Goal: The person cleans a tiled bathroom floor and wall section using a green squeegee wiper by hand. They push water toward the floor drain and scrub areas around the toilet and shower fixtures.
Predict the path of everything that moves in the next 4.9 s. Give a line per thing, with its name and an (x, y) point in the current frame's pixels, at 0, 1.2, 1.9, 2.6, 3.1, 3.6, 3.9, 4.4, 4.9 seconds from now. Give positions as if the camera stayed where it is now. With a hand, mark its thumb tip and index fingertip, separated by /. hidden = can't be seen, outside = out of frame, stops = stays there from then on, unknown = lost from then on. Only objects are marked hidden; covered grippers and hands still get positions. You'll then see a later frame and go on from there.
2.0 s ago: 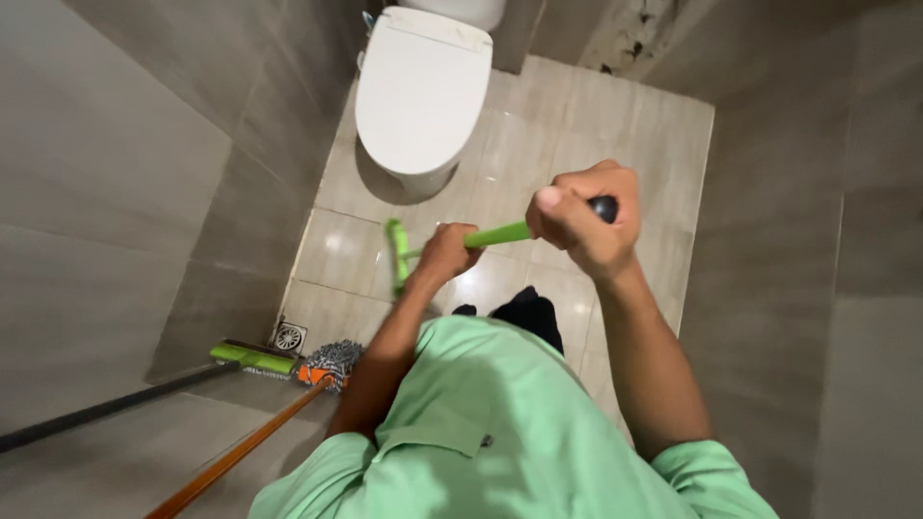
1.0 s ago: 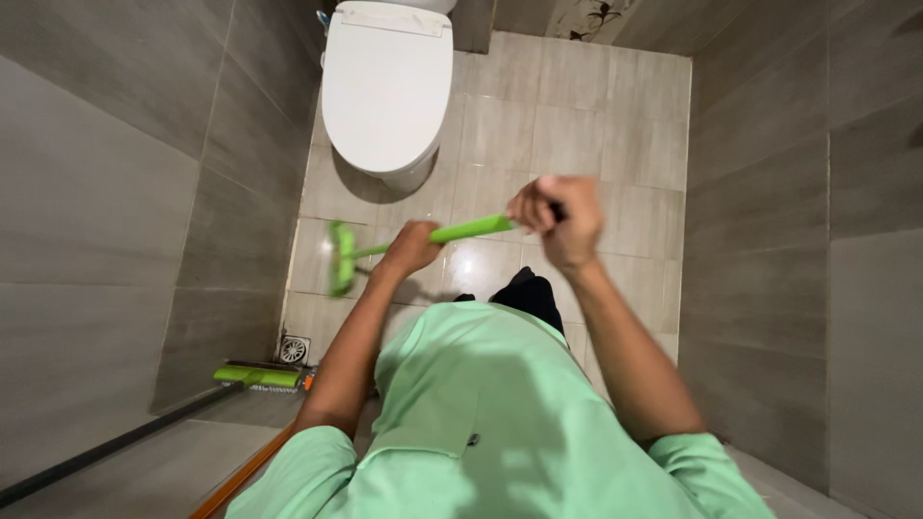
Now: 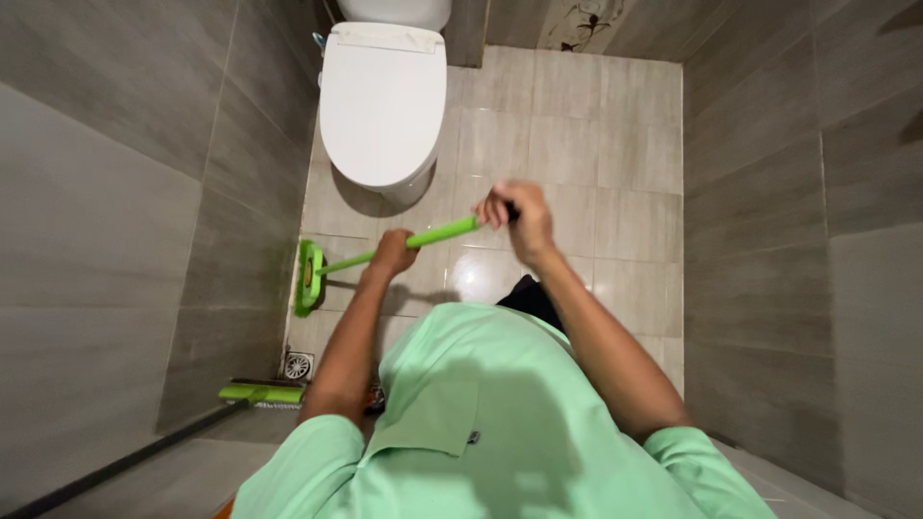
green long-handled floor squeegee: (417, 241) (456, 237) (452, 259) (424, 274) (455, 240) (486, 228) (492, 223) (497, 177) (475, 202)
left hand: (421, 242)/(421, 240) (467, 236)/(461, 235) (460, 252)/(457, 254) (434, 267)/(432, 268) (457, 239)/(456, 243) (481, 236)/(471, 237) (489, 240)/(477, 230) (488, 196)/(487, 202) (486, 201)/(483, 204)
right hand: (505, 180)/(506, 218) (490, 189)/(506, 242) (473, 248)/(497, 286) (474, 251)/(483, 277) (507, 198)/(516, 223) (524, 192)/(548, 205) (537, 181)/(563, 191) (549, 97)/(581, 125) (509, 121)/(541, 142)

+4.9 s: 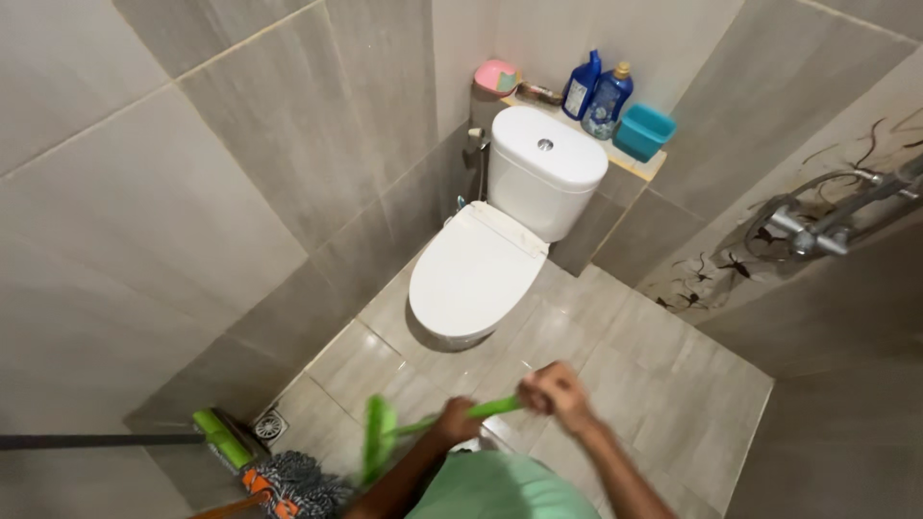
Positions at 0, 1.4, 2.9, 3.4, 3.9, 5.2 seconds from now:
green long-handled floor squeegee: (475, 412) (608, 405) (495, 445) (572, 406) (513, 416) (536, 413)
left hand: (489, 413)/(485, 413) (593, 410)/(588, 410) (502, 444)/(496, 440) (575, 407)/(569, 407) (511, 416)/(509, 413) (536, 423)/(526, 424)
right hand: (532, 374)/(550, 406) (712, 374)/(726, 405) (569, 438)/(593, 457) (605, 396)/(641, 421) (585, 381)/(600, 406) (622, 404)/(628, 421)

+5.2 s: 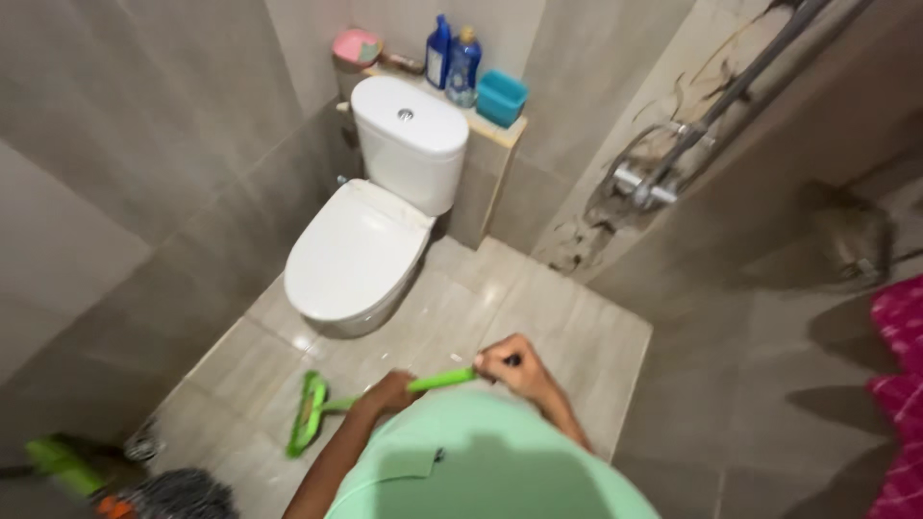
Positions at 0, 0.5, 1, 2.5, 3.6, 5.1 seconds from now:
green long-handled floor squeegee: (417, 385) (475, 355) (399, 391) (421, 377) (408, 381) (389, 409)
left hand: (429, 395)/(421, 398) (486, 362)/(483, 364) (412, 389)/(410, 392) (429, 385)/(429, 387) (416, 388)/(418, 390) (407, 405)/(403, 409)
right hand: (483, 364)/(491, 380) (478, 332)/(505, 348) (453, 362)/(464, 380) (483, 346)/(497, 365) (434, 357)/(460, 392) (459, 368)/(472, 403)

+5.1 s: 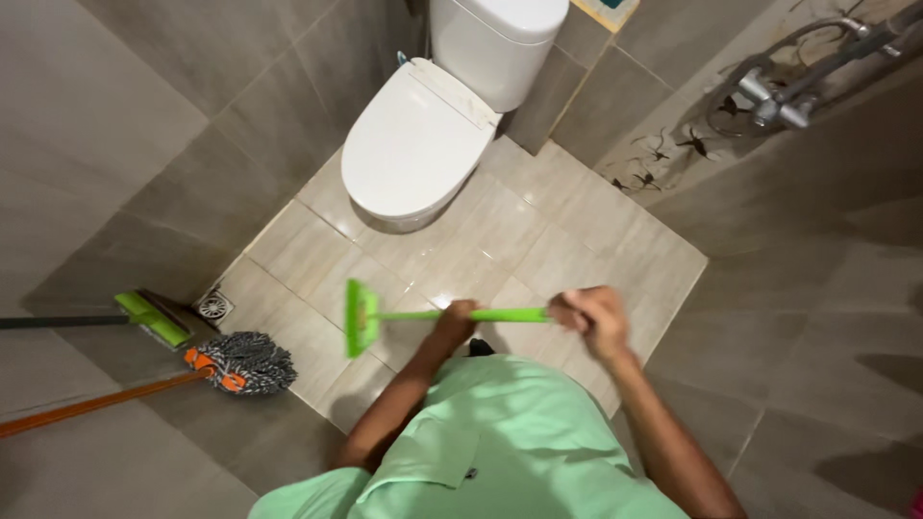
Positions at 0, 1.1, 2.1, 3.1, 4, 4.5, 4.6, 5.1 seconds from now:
green long-handled floor squeegee: (477, 314) (660, 279) (690, 257) (763, 224) (775, 189) (746, 221) (789, 220) (735, 189)
left hand: (482, 307)/(478, 310) (629, 293)/(630, 291) (647, 280)/(646, 273) (697, 260)/(689, 260) (706, 229)/(711, 232) (690, 264)/(690, 264) (721, 269)/(724, 268) (678, 225)/(681, 224)
right hand: (575, 291)/(584, 326) (819, 262)/(821, 300) (834, 240)/(835, 270) outside outside outside outside (905, 163)/(905, 194)

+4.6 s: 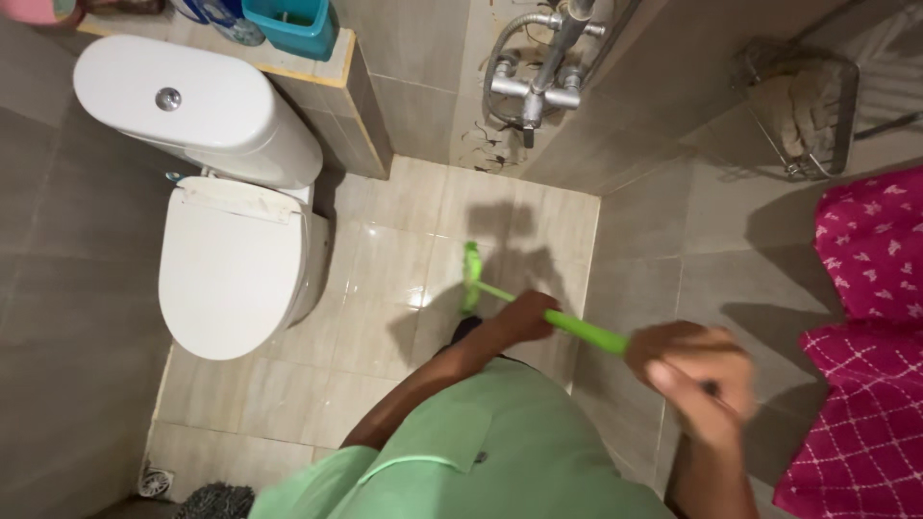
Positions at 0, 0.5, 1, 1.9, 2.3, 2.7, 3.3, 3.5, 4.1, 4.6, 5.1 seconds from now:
green long-handled floor squeegee: (554, 319) (504, 280) (521, 266) (603, 265) (645, 278) (695, 302) (708, 286) (640, 257) (661, 281) (689, 335) (698, 357)
left hand: (548, 326)/(552, 321) (497, 284)/(502, 280) (507, 263)/(505, 264) (572, 264)/(570, 248) (602, 275)/(606, 268) (630, 294)/(631, 289) (641, 280)/(642, 280) (596, 253)/(603, 255) (606, 272)/(614, 273) (621, 323)/(623, 318) (632, 349)/(633, 344)
right hand: (658, 374)/(697, 399) (597, 300)/(615, 324) (664, 315)/(657, 328) (765, 294)/(757, 318) (770, 315)/(763, 334) (886, 372)/(863, 392) (917, 363)/(892, 387) (782, 312)/(775, 340) (806, 370)/(791, 394) (899, 483)/(848, 497) (881, 478)/(849, 502)

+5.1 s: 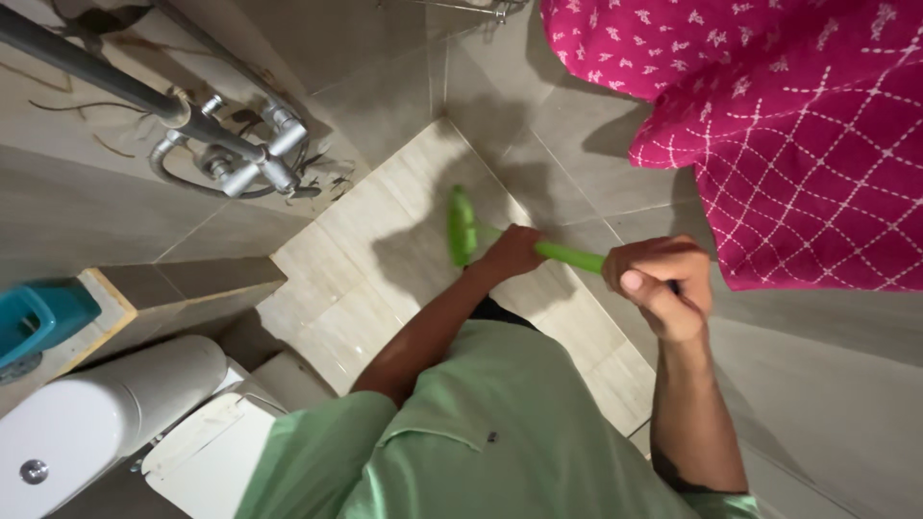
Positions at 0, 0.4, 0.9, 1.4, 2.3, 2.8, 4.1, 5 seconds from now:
green long-handled floor squeegee: (544, 248) (491, 294) (595, 269) (576, 269) (661, 325) (610, 305) (694, 364) (621, 430)
left hand: (544, 255)/(542, 250) (488, 295)/(496, 287) (565, 271)/(564, 271) (539, 260)/(545, 254) (602, 313)/(613, 311) (556, 292)/(562, 293) (623, 340)/(631, 337) (572, 401)/(577, 397)
right hand: (633, 283)/(655, 304) (628, 324)/(641, 344) (719, 327)/(724, 357) (697, 320)/(684, 348) (830, 390)/(806, 422) (766, 366)/(750, 398) (901, 486)/(875, 508) outside

